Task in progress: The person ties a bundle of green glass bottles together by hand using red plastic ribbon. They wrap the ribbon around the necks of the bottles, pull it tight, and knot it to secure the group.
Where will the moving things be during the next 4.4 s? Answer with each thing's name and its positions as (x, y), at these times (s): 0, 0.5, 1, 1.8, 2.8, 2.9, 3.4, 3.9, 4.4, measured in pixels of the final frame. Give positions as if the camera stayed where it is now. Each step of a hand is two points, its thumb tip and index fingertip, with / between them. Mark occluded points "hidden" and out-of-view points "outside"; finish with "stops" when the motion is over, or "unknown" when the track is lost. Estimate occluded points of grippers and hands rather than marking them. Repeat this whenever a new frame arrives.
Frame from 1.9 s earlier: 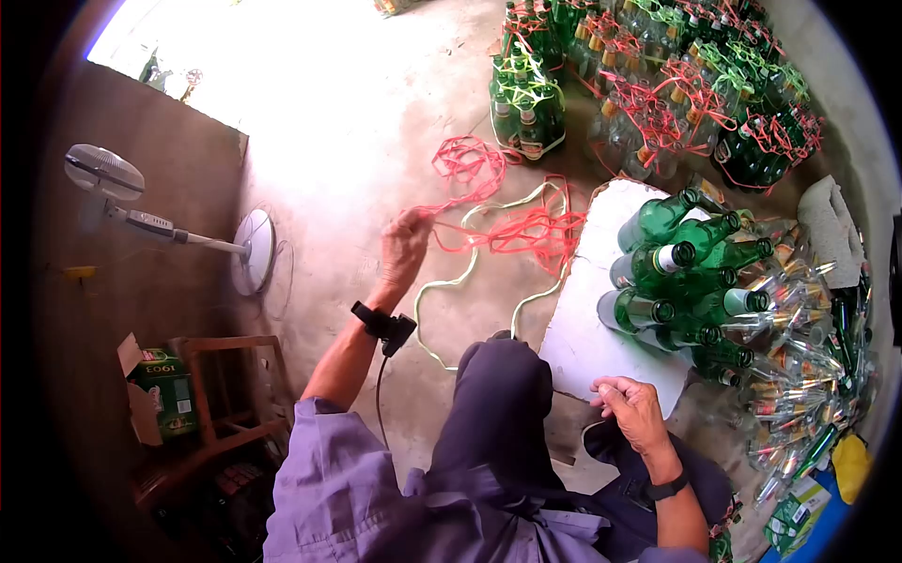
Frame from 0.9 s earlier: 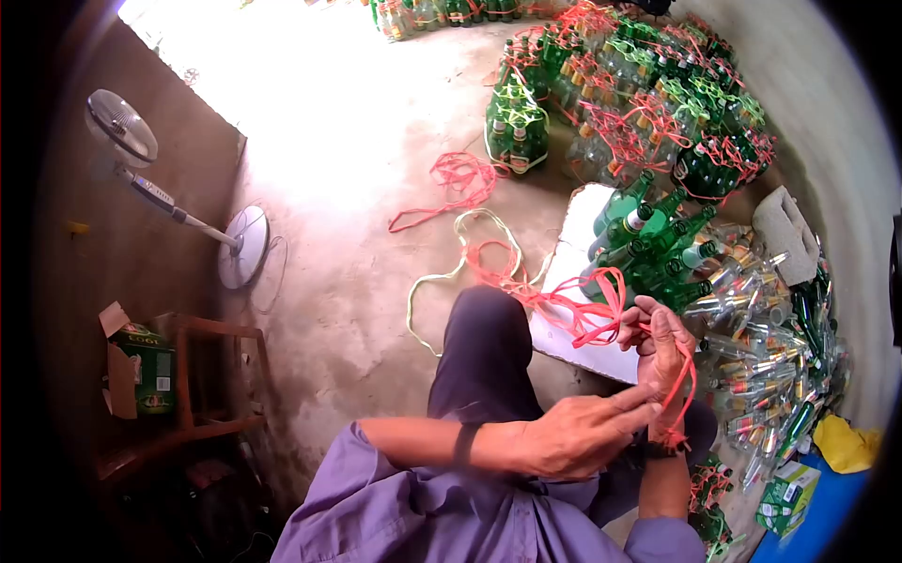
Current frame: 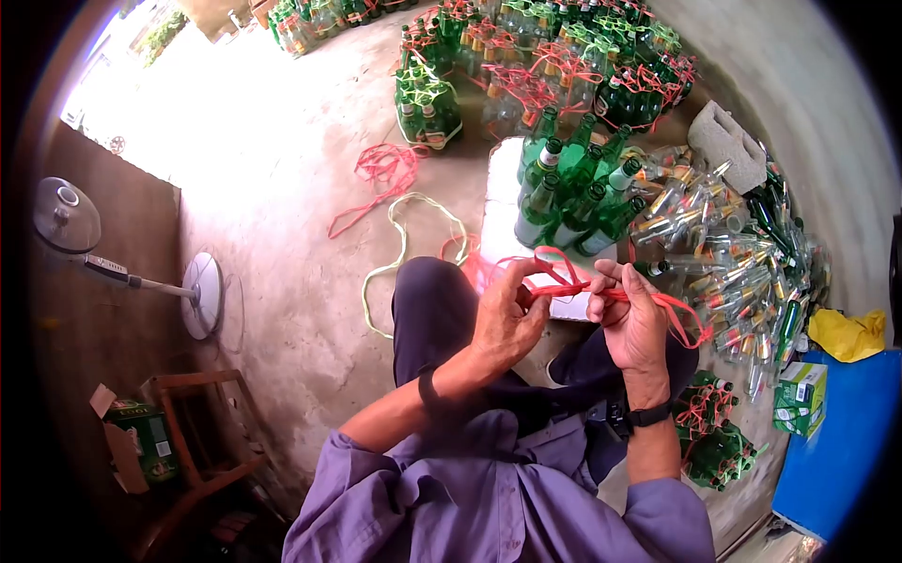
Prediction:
long red plastic ribbon: (571, 287) (569, 306) (583, 313) (577, 304) (617, 279) (624, 279) (588, 286) (574, 311) (554, 320)
left hand: (543, 292)/(543, 264) (495, 215)/(513, 224) (311, 238)/(301, 230) (548, 296)/(557, 290) (423, 203)/(428, 193) (397, 163)/(403, 163) (360, 220)/(360, 219) (365, 300)/(361, 272) (519, 341)/(526, 324)
right hand: (636, 264)/(602, 263) (631, 282)/(597, 287) (670, 287)/(629, 289) (638, 289)/(602, 279) (734, 300)/(710, 283) (724, 299)/(697, 284) (708, 291)/(677, 279) (669, 284)/(632, 282) (634, 287)/(593, 291)

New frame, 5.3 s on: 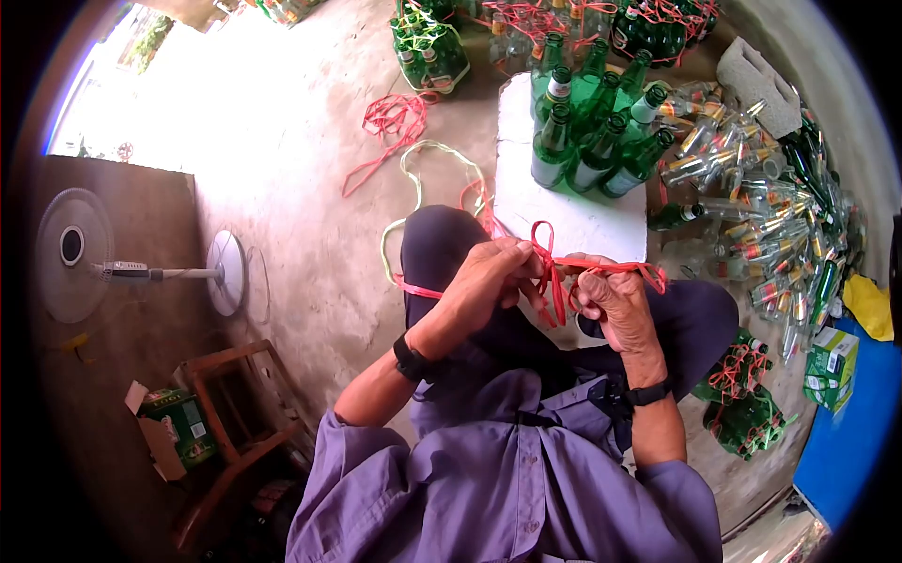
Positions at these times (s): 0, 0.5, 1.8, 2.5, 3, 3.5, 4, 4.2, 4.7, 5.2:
long red plastic ribbon: (551, 270) (558, 287) (566, 292) (555, 296) (540, 291) (535, 269) (552, 266) (560, 277) (588, 277) (552, 242)
left hand: (525, 240)/(532, 269) (546, 255)/(549, 290) (534, 209)/(528, 206) (438, 159)/(436, 173) (388, 171)/(391, 187) (328, 204)/(334, 224) (272, 212)/(281, 218) (298, 216)/(304, 219) (581, 306)/(589, 271) (502, 206)/(513, 218)
right hand: (587, 272)/(569, 260) (575, 265)/(562, 272) (580, 275)/(575, 282) (561, 299)/(559, 303) (558, 288)/(557, 299) (570, 284)/(557, 293) (625, 260)/(611, 268) (634, 255)/(604, 269) (668, 226)/(587, 248) (629, 239)/(592, 254)

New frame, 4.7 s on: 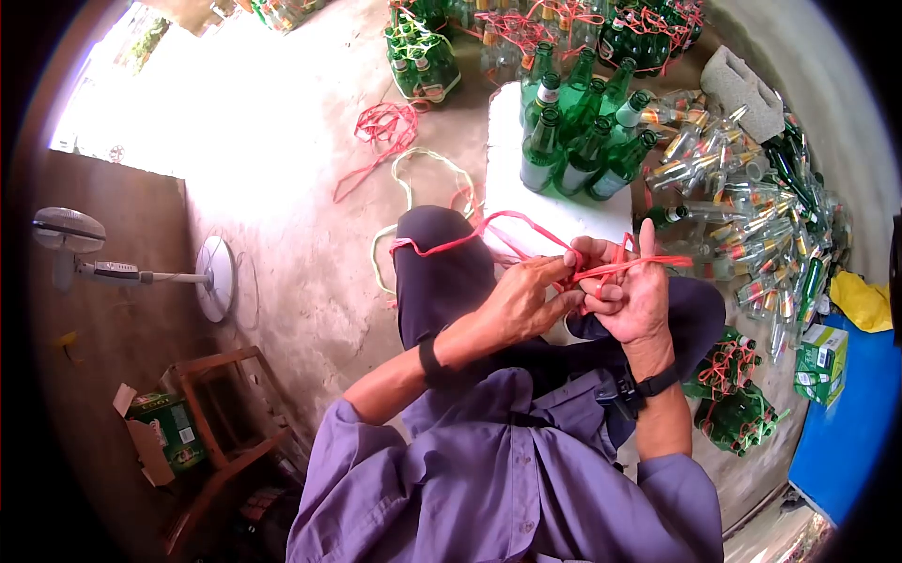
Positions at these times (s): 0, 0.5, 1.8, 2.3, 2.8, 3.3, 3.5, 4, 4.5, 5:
long red plastic ribbon: (578, 267) (543, 234) (609, 186) (586, 160) (571, 110) (630, 169) (564, 253) (582, 134) (553, 121) (562, 159)
left hand: (572, 296)/(579, 262) (497, 198)/(506, 212) (556, 196)/(533, 197) (406, 141)/(401, 152) (310, 51)/(315, 66) (619, 125)/(604, 131) (655, 195)/(639, 191) (405, 138)/(402, 147) (349, 118)/(353, 122) (368, 114)/(367, 125)
right hand: (653, 216)/(577, 238) (616, 232)/(582, 247) (714, 196)/(693, 203) (797, 235)/(792, 232) (807, 269)/(805, 268) (723, 210)/(730, 158) (633, 211)/(622, 173) (761, 183)/(745, 183) (797, 219)/(787, 209) (789, 275)/(785, 272)

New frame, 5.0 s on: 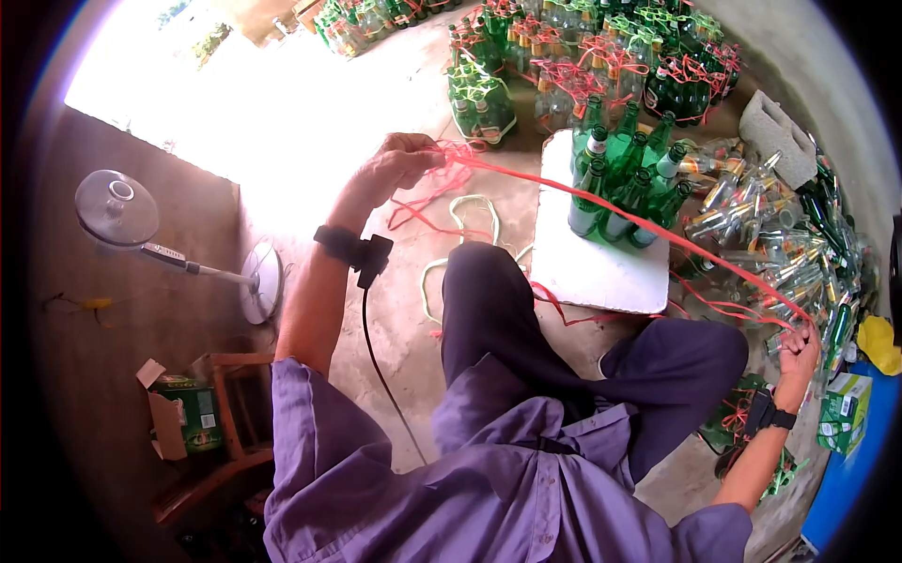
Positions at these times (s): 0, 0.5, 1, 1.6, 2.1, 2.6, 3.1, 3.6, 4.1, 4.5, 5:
long red plastic ribbon: (606, 205) (612, 233) (588, 248) (591, 275) (618, 209) (617, 73) (551, 289) (557, 290) (565, 303) (590, 262) (589, 257)
left hand: (441, 152)/(438, 162) (466, 162)/(459, 170) (446, 173)/(439, 180) (529, 203)/(517, 205) (483, 166)/(480, 169) (529, 92)/(529, 103) (553, 214)/(554, 217) (571, 236)/(573, 233) (569, 257)/(574, 251) (567, 259)/(578, 258) (570, 265)/(584, 260)
right hand: (813, 318)/(808, 315) (806, 354)/(804, 355) (795, 376)/(794, 373) (629, 298)/(645, 242) (742, 257)/(736, 277) (713, 108)/(704, 117) (673, 206)/(671, 211) (662, 262)/(664, 261) (632, 267)/(625, 278) (563, 285)/(564, 288) (549, 276)/(544, 296)

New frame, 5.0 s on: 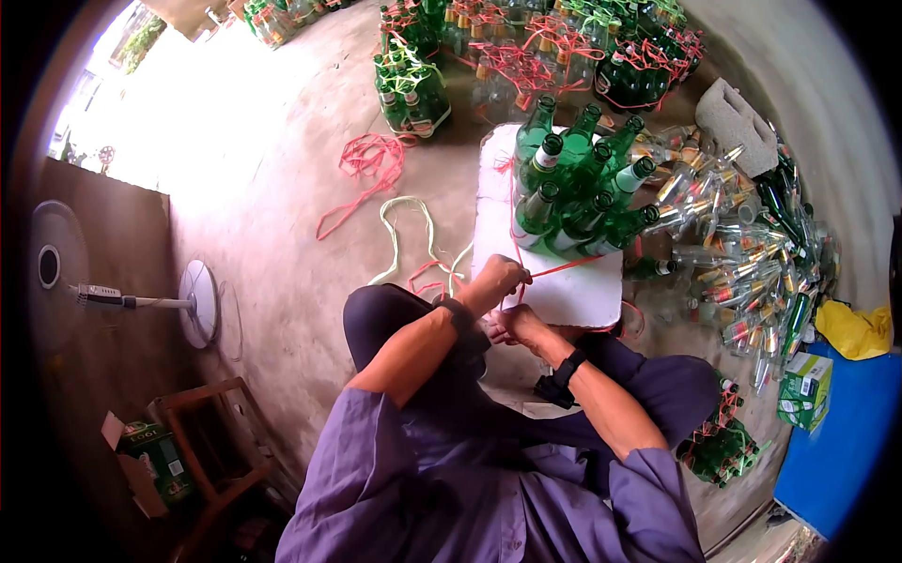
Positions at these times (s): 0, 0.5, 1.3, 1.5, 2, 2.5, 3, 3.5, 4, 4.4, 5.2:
long red plastic ribbon: (536, 276) (529, 284) (524, 290) (520, 292) (518, 286) (503, 278) (502, 277) (507, 276) (513, 263) (510, 257) (515, 269)
left hand: (513, 284)/(529, 278) (516, 284)/(529, 284) (522, 285)/(525, 282) (523, 286)/(525, 284) (518, 253)/(514, 258) (506, 232)/(509, 231) (501, 230)/(507, 228) (492, 237)/(509, 229) (502, 243)/(513, 240) (510, 237)/(509, 239) (501, 250)/(514, 247)
right hand: (491, 302)/(487, 322) (551, 283)/(540, 278) (538, 246)/(518, 251) (530, 247)/(514, 246) (524, 247)/(521, 249) (509, 255)/(505, 258) (504, 269)/(499, 271) (520, 274)/(515, 273) (521, 272)/(518, 272) (516, 264)/(517, 273) (531, 242)/(523, 245)

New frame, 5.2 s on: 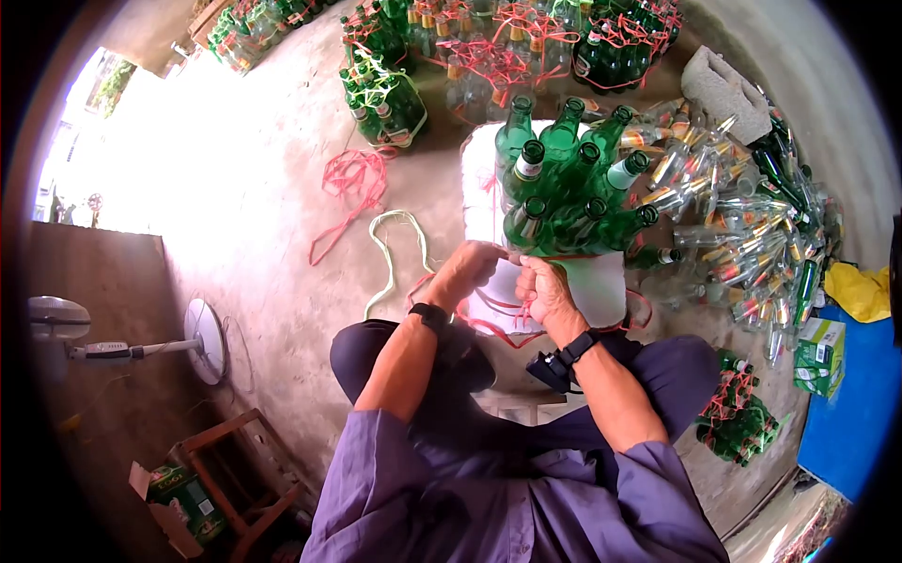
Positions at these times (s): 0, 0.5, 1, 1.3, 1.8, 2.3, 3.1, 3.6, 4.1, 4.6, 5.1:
long red plastic ribbon: (510, 281) (522, 275) (517, 268) (516, 266) (513, 267) (502, 278) (510, 269) (505, 265) (510, 273) (491, 307) (494, 299)
left hand: (494, 262)/(507, 257) (509, 268)/(510, 264) (506, 258)/(500, 264) (499, 265)/(506, 262) (496, 265)/(508, 260) (485, 248)/(490, 238) (490, 233)/(496, 228) (495, 233)/(494, 233) (496, 240)/(497, 241) (495, 244)/(495, 251) (501, 254)/(503, 257)
right hand: (523, 253)/(516, 257) (559, 248)/(542, 248) (531, 282)/(524, 267) (524, 274)/(519, 253) (507, 263)/(499, 263) (509, 257)/(507, 266) (524, 263)/(520, 262) (522, 257)/(521, 276) (516, 264)/(516, 282) (487, 284)/(482, 295) (512, 267)/(508, 269)

